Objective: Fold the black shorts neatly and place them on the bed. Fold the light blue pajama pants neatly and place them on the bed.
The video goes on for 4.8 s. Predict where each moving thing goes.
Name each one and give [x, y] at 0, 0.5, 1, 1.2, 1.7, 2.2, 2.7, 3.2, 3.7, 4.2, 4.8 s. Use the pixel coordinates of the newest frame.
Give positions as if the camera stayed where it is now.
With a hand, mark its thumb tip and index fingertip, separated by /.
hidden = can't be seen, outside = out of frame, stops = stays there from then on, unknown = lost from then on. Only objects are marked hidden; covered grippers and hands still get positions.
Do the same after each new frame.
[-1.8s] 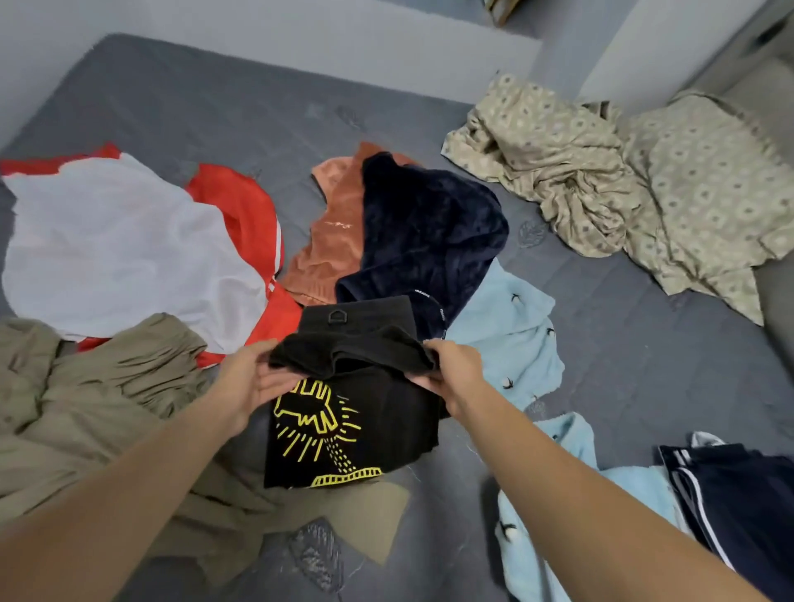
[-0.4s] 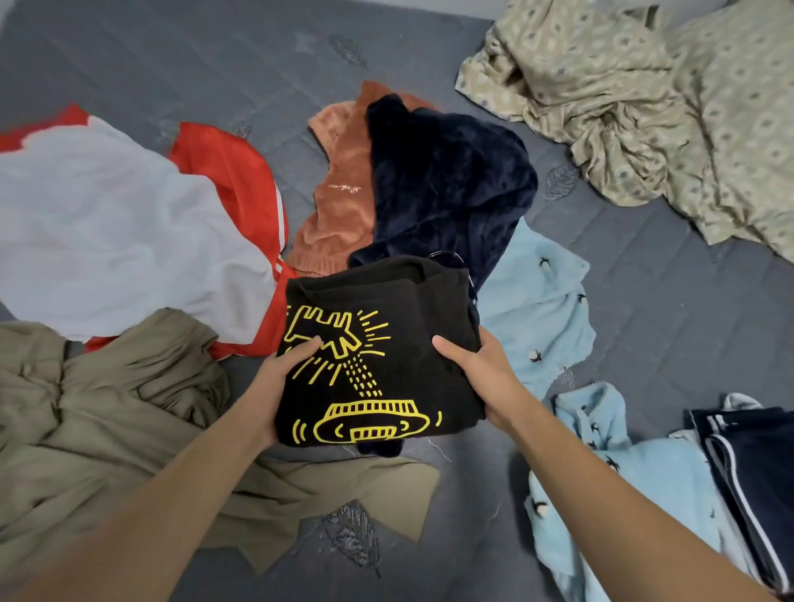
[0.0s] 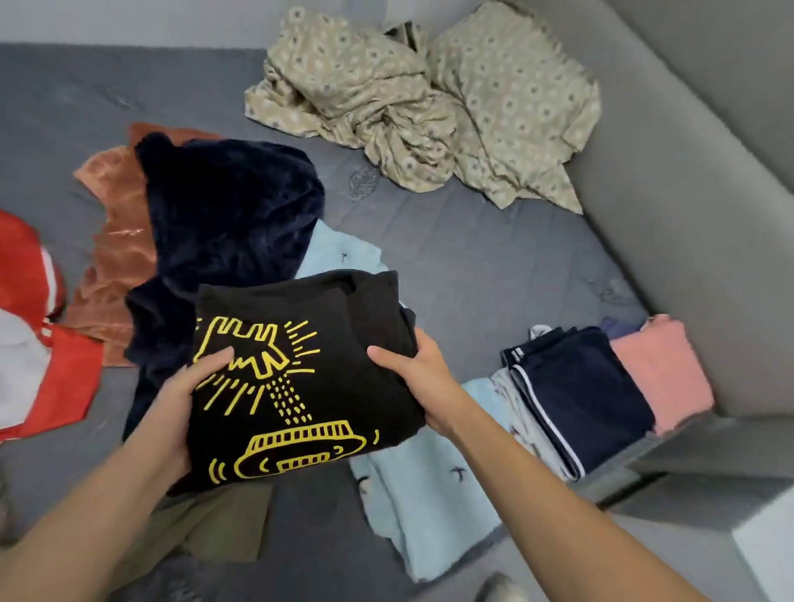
black shorts with yellow print: [301, 379] [607, 372] [595, 394] [601, 392] [589, 389] [580, 369] [580, 369] [580, 369] [580, 369] [580, 369] hidden
light blue pajama pants: [337, 252] [337, 252] [337, 252] [337, 252] [337, 252] [337, 252] [337, 252] [354, 292] [440, 222] outside hidden
left hand: [238, 354]/[257, 356] [577, 358]/[535, 324] [572, 382]/[529, 358] [563, 378]/[538, 346] [584, 390]/[568, 355] [516, 372]/[487, 333] [370, 389]/[359, 345] [341, 353]/[351, 320] [347, 239]/[380, 223] unknown
right hand: [366, 350]/[382, 327] [659, 352]/[651, 329] [631, 384]/[648, 347] [613, 367]/[615, 333] [599, 362]/[597, 332] [545, 346]/[534, 309] [400, 345]/[384, 303] [416, 317]/[395, 294] [489, 217]/[461, 201] outside unknown

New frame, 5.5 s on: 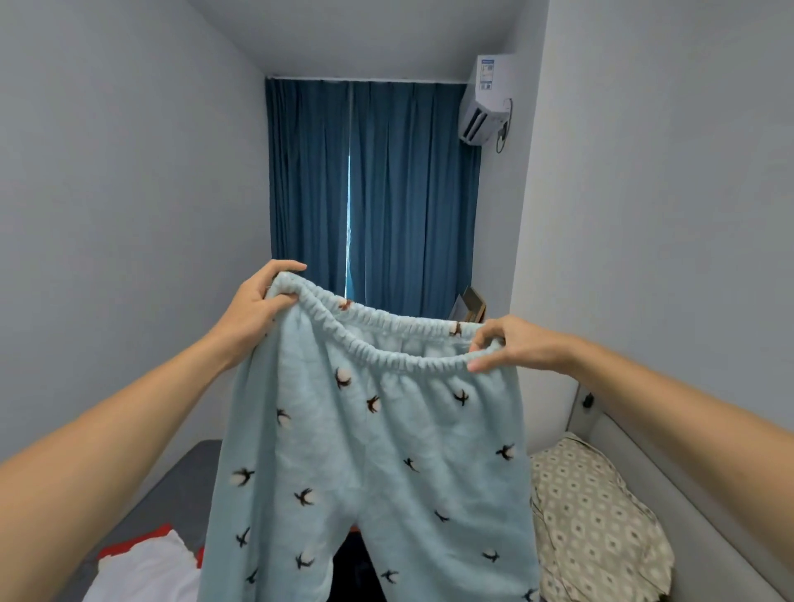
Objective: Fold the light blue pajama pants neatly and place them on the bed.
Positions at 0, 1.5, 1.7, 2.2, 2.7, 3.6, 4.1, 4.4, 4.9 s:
light blue pajama pants: [372, 459] [349, 462] [351, 468] [332, 459] [299, 489] outside outside outside outside
left hand: [294, 297]/[308, 273] [267, 317]/[266, 311] [324, 307]/[320, 304] [341, 324]/[327, 307] [271, 339]/[277, 322] outside outside outside [210, 599]/[211, 587]
right hand: [469, 369]/[479, 364] [431, 320]/[440, 319] [377, 312]/[387, 314] [344, 318]/[328, 305] [346, 389]/[360, 374] [105, 487]/[107, 439] outside [63, 578]/[97, 544] outside/[268, 584]

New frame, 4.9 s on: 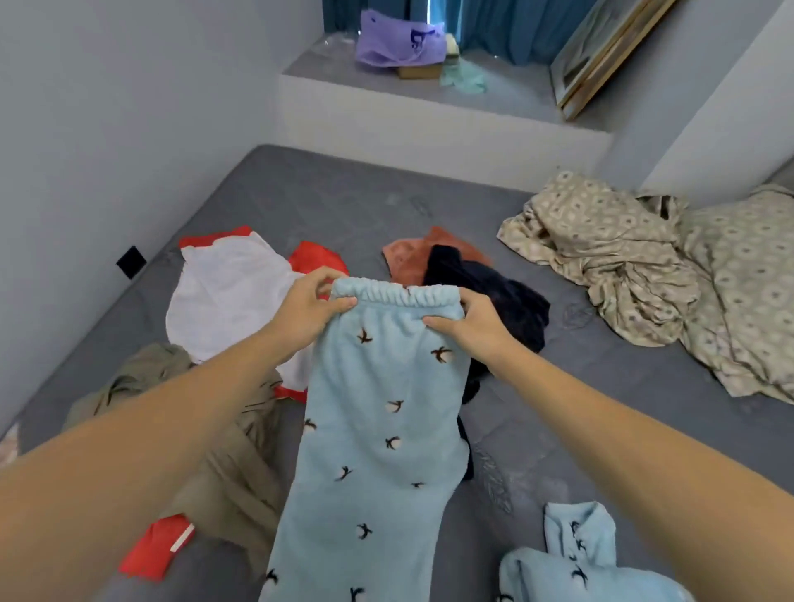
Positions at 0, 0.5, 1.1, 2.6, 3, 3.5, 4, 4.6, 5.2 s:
light blue pajama pants: [376, 459] [379, 450] [371, 485] [360, 549] [344, 590] outside outside outside outside
left hand: [351, 306]/[349, 292] [376, 332]/[365, 330] [353, 444]/[354, 437] outside outside outside outside outside outside
right hand: [424, 321]/[429, 299] [419, 335]/[433, 337] [413, 434]/[429, 424] outside outside outside outside outside outside

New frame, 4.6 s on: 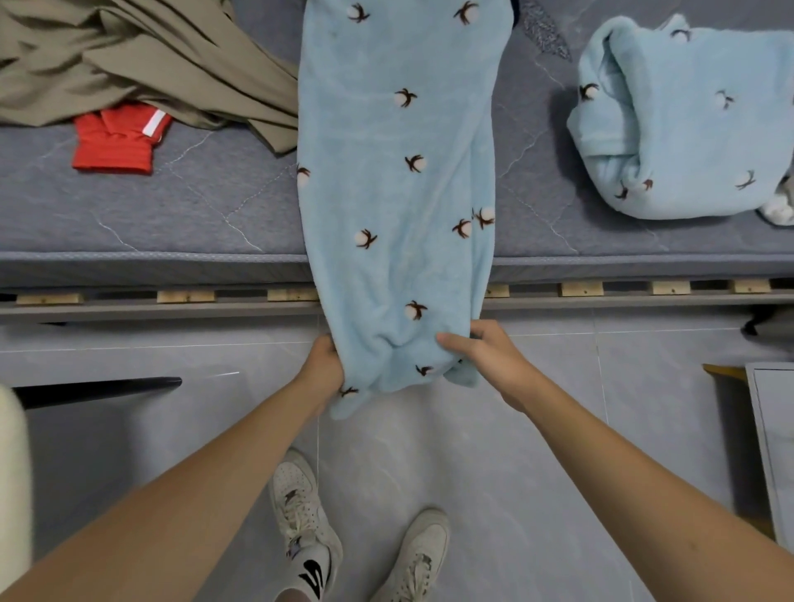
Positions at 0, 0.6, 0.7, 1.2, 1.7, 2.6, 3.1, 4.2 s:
light blue pajama pants: [399, 155] [401, 159] [401, 159] [411, 176] [459, 83] outside outside outside
left hand: [356, 342]/[366, 344] [381, 371]/[376, 354] [379, 380]/[376, 362] [390, 425]/[351, 365] [372, 455]/[356, 426] outside outside [355, 16]/[312, 25]
right hand: [441, 338]/[430, 333] [432, 356]/[436, 328] [429, 371]/[433, 339] [450, 403]/[461, 356] [551, 403]/[567, 356] outside outside [456, 31]/[499, 23]

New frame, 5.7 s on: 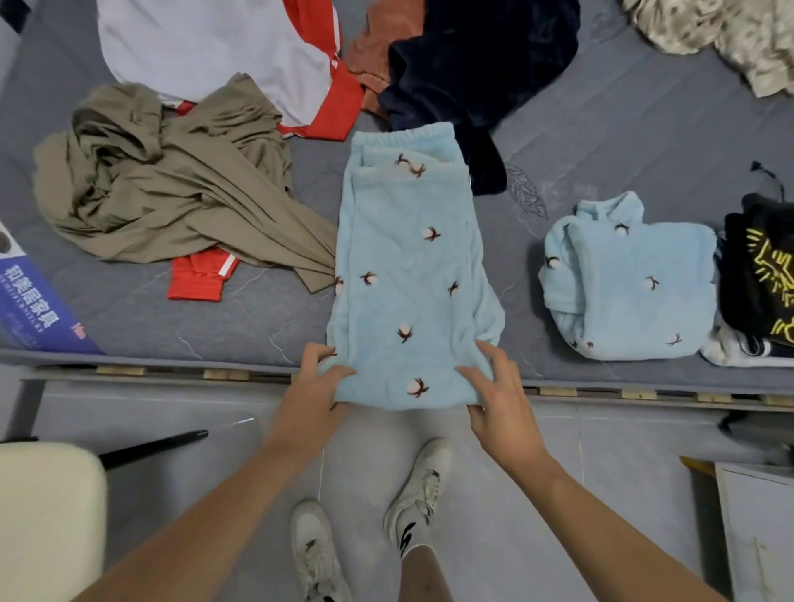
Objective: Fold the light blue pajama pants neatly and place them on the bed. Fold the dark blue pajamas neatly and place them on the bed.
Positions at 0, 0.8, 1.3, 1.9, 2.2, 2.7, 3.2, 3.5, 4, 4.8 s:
light blue pajama pants: [412, 273] [407, 188] [409, 197] [479, 159] [680, 220] [727, 256] [646, 263] stops
dark blue velvet pajama top: [484, 68] [484, 68] [484, 68] [484, 68] [484, 68] [484, 68] [484, 68] [484, 68] [484, 68] [465, 72]
left hand: [342, 402]/[353, 377] [359, 134]/[353, 149] [372, 169]/[370, 170] [438, 116]/[435, 113] [649, 172]/[626, 172] [714, 238]/[712, 188] [639, 266]/[637, 229] [655, 258]/[647, 221] [609, 168]/[588, 126] [427, 125]/[418, 112]
right hand: [478, 403]/[460, 370] [461, 138]/[470, 102] [442, 181]/[476, 164] [532, 138]/[531, 148] [743, 191]/[736, 192] [741, 242]/[769, 197] [646, 260]/[654, 226] [661, 254]/[667, 220] [652, 161]/[644, 119] [455, 117]/[457, 102]

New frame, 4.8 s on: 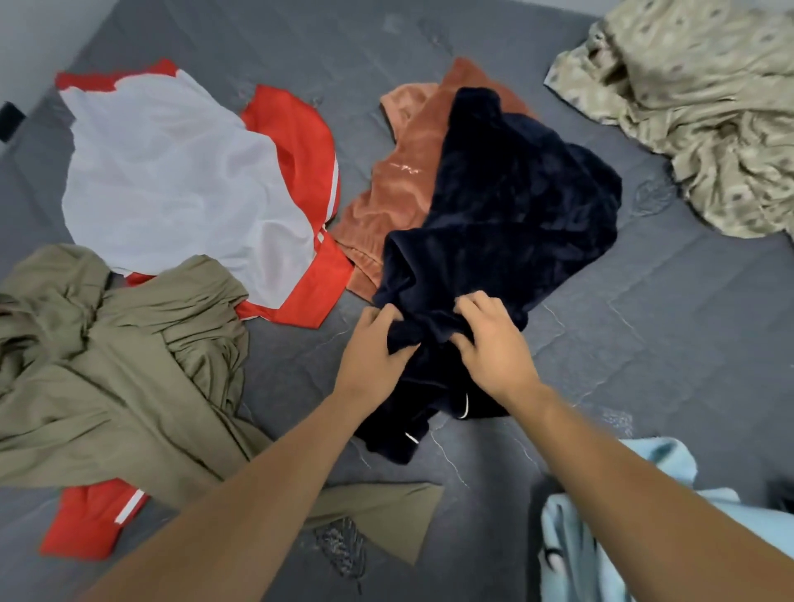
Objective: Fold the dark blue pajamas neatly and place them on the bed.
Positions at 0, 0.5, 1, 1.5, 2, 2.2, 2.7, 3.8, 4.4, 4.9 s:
dark blue velvet pajama top: [478, 248] [532, 307] outside hidden [362, 313] [293, 104] hidden hidden [275, 298] [301, 338]
left hand: [416, 346]/[403, 335] [396, 463]/[426, 441] unknown
right hand: [453, 337]/[457, 322] [552, 404]/[563, 408] unknown

